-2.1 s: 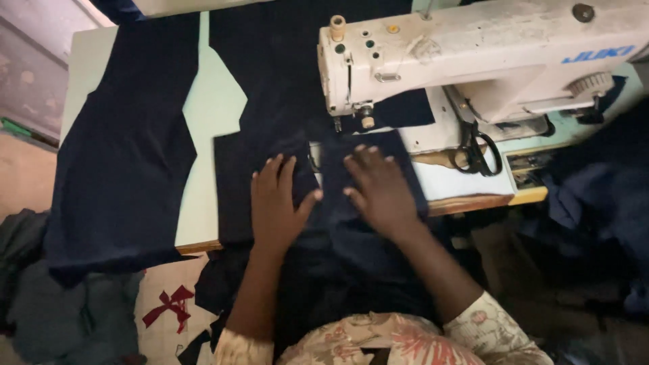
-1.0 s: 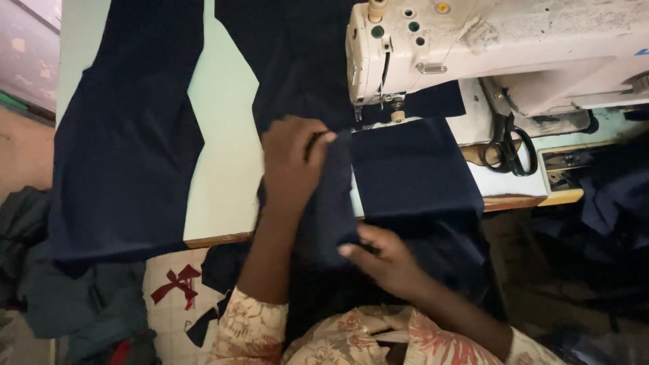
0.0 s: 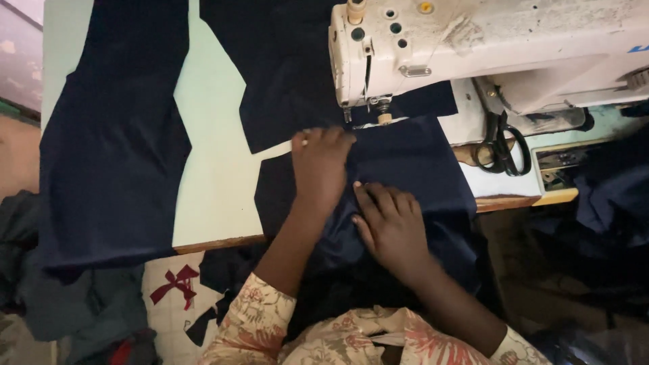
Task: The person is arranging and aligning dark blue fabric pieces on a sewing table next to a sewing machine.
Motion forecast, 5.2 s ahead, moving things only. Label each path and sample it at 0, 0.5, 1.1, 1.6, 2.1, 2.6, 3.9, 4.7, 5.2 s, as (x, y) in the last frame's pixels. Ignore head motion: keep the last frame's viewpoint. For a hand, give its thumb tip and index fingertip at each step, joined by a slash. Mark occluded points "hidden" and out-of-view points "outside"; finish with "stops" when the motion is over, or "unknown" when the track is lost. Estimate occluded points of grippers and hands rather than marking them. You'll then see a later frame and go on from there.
dark blue fabric panel: (304, 213) (302, 207) (298, 201) (302, 192) (295, 204) (308, 200) (295, 171) (286, 147) (291, 149)
dark blue fabric panel: (411, 198) (418, 191) (410, 189) (409, 189) (411, 195) (418, 195) (414, 165) (409, 149) (404, 142)
left hand: (340, 147)/(353, 138) (359, 157)/(357, 133) (349, 139)/(345, 116) (341, 105)/(337, 69) (347, 193)/(352, 169) (361, 208)/(357, 184) (357, 169)/(352, 153) (349, 135)/(345, 119) (334, 96)/(333, 91)
right hand: (354, 217)/(357, 188) (353, 208)/(357, 178) (347, 187)/(349, 155) (345, 231)/(334, 194) (366, 237)/(360, 236) (357, 255)/(363, 275) (359, 178)/(358, 153) (353, 146)/(350, 121) (360, 142)/(353, 115)

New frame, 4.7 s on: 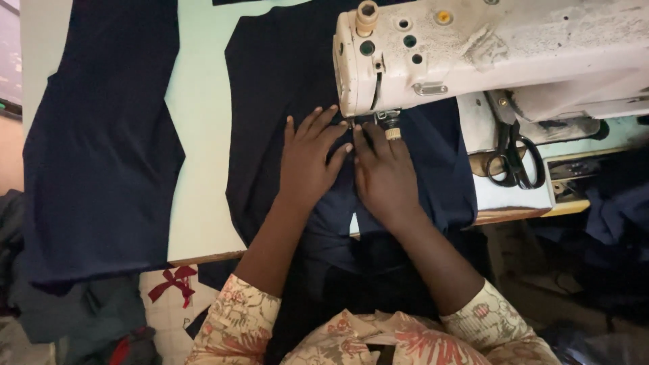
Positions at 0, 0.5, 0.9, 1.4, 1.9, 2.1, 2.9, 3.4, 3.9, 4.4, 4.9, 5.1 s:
dark blue fabric panel: (284, 157) (290, 158) (301, 149) (299, 121) (148, 95) (221, 124) (282, 241) (280, 200) (277, 193) (280, 191) (279, 184) (279, 184)
dark blue fabric panel: (416, 162) (409, 154) (408, 62) (402, 68) (397, 157) (388, 137) (393, 181) (416, 189) (422, 182) stops
left hand: (351, 145)/(347, 128) (336, 102)/(334, 96) (319, 18)/outside (313, 10)/outside outside (247, 151)/(261, 138) (273, 218)/(259, 174) (350, 268)/(346, 235) (314, 248)/(328, 235) (355, 260)/(357, 245) stops
right hand: (355, 156)/(353, 130) (362, 152)/(355, 123) (397, 63)/(398, 35) (389, 63)/(391, 26) (401, 100)/(406, 84) (354, 180)/(351, 172) outside (414, 182)/(414, 150) (367, 249)/(355, 220) (369, 260)/(356, 243) (374, 258)/(362, 245) (365, 254)/(356, 238)

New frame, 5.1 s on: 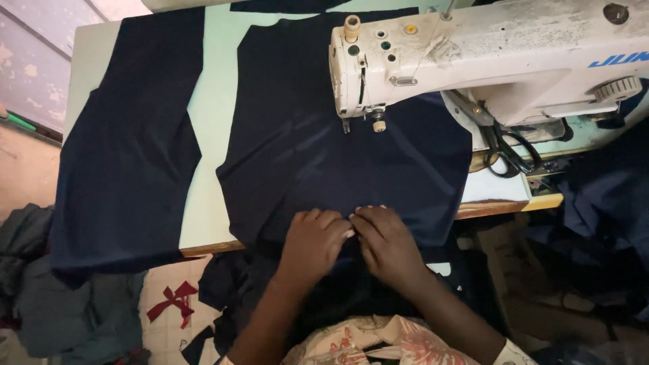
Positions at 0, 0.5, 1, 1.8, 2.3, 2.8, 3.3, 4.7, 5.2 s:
dark blue fabric panel: (284, 172) (281, 157) (276, 120) (291, 129) (285, 132) (285, 132) (284, 127) (289, 101) (289, 103)
dark blue fabric panel: (411, 167) (403, 157) (398, 138) (395, 156) (393, 163) (401, 170) (403, 155) (390, 140) (386, 144)
left hand: (347, 233)/(350, 224) (354, 187)/(351, 167) (352, 140)/(338, 118) (294, 174)/(291, 159) (397, 243)/(388, 250) (373, 275)/(375, 280) (352, 224)/(350, 221) (352, 183)/(350, 164) (352, 199)/(349, 178)
right hand: (359, 234)/(350, 218) (366, 232)/(353, 207) (364, 176)/(355, 159) (320, 316)/(324, 318) (424, 169)/(436, 164) (450, 191)/(468, 162) (365, 239)/(357, 223) (370, 217)/(357, 200) (361, 233)/(356, 205)

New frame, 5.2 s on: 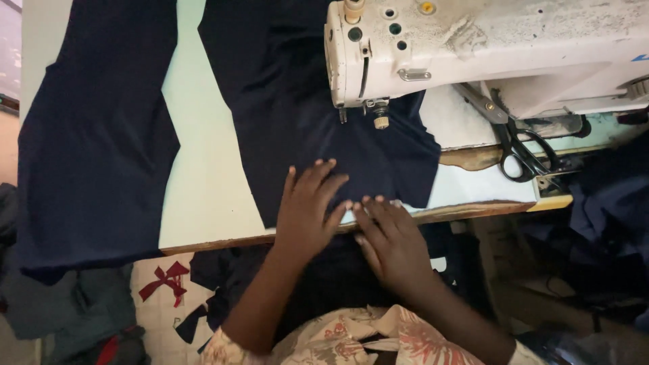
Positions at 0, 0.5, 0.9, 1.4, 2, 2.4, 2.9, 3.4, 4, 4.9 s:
dark blue fabric panel: (279, 91) (275, 67) (284, 50) stops
dark blue fabric panel: (390, 142) (397, 113) (406, 103) stops
dark blue fabric panel: hidden hidden (371, 256) (401, 256) (395, 256) (382, 229) (345, 255) outside (233, 195) (215, 252)
dark blue fabric panel: (101, 142) (101, 142) (101, 142) (101, 142) (101, 142) (101, 142) (101, 142) (101, 142) (97, 141) (58, 149)
left hand: (350, 202)/(347, 178) (347, 139)/(336, 112) (347, 190)/(341, 172) (311, 274)/(320, 250) (169, 265)/(182, 257) (161, 213)/(165, 215) (310, 266)/(317, 245) outside (147, 187)/(135, 189) (1, 196)/(52, 181)
right hand: (358, 238)/(354, 208) (357, 157)/(352, 138) (449, 221)/(442, 213) (500, 230)/(494, 225) outside outside (540, 260)/(532, 255) (272, 148)/(212, 116) (309, 178)/(280, 165) (314, 261)/(291, 205)

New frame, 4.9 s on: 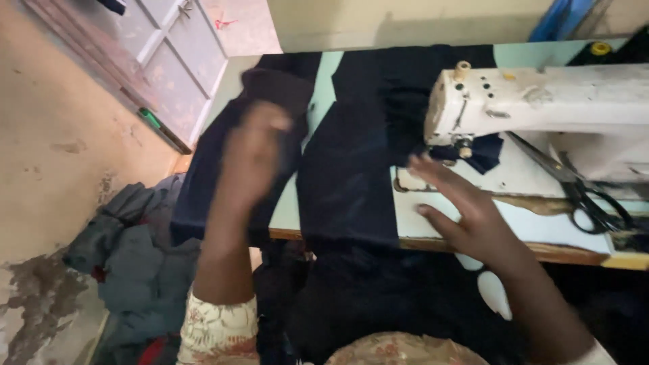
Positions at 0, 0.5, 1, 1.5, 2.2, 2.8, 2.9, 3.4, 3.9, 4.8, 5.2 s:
dark blue fabric panel: (347, 182) (347, 182) (347, 182) (373, 188) (385, 191) (390, 188) (394, 186) (403, 181) (408, 165) (402, 166) (397, 165)
dark blue fabric panel: (259, 132) (343, 244) (443, 236) (449, 232) (458, 221) (462, 216) (462, 214) (473, 217) (478, 210) (469, 210) (466, 212)
left hand: (275, 128)/(288, 130) (253, 123)/(262, 135) outside (386, 170)/(375, 147) (405, 177)/(391, 160) (408, 166)/(403, 163) (408, 166)/(401, 163) (428, 174)/(428, 170) (439, 175)/(437, 156) (431, 202)/(432, 184) (430, 173)/(426, 151)
right hand: (420, 211)/(411, 170) (462, 291)/(452, 282) (506, 196)/(497, 169) (420, 247)/(413, 210) (434, 219)/(428, 192) (425, 237)/(422, 212) (429, 234)/(426, 209) (435, 243)/(431, 222) (434, 223)/(434, 205) (437, 241)/(432, 216) (434, 197)/(430, 176)

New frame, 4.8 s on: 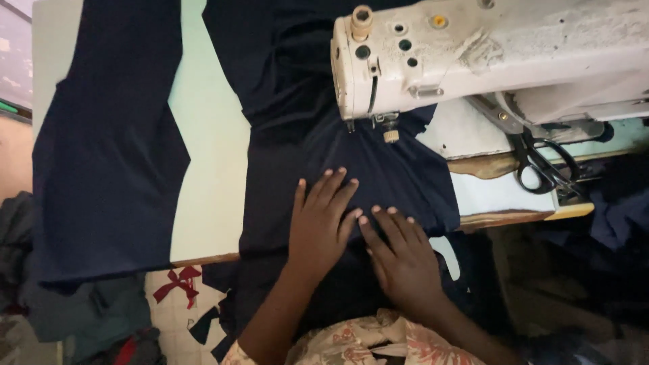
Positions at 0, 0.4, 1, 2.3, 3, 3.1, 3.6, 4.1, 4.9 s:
dark blue fabric panel: (294, 213) (285, 214) (290, 198) (285, 177) (288, 213) (285, 217) (287, 232) (250, 246) (230, 250)
dark blue fabric panel: (406, 203) (402, 206) (422, 189) (422, 172) (427, 190) (424, 189) (423, 199) (419, 197) (418, 185)
left hand: (358, 209)/(357, 182) (354, 162)/(346, 133) (355, 157)/(344, 106) (354, 183)/(354, 161) (374, 273)/(358, 250) (383, 275)/(364, 255) (358, 310)/(352, 292) (215, 311)/(231, 284) (178, 287)/(189, 277)
right hand: (372, 249)/(362, 222) (362, 198)/(353, 172) (379, 236)/(362, 209) (380, 208)/(362, 183) (396, 202)/(387, 173) (387, 199)/(381, 169) (373, 236)/(357, 210) (359, 270)/(338, 241) (362, 181)/(362, 174)

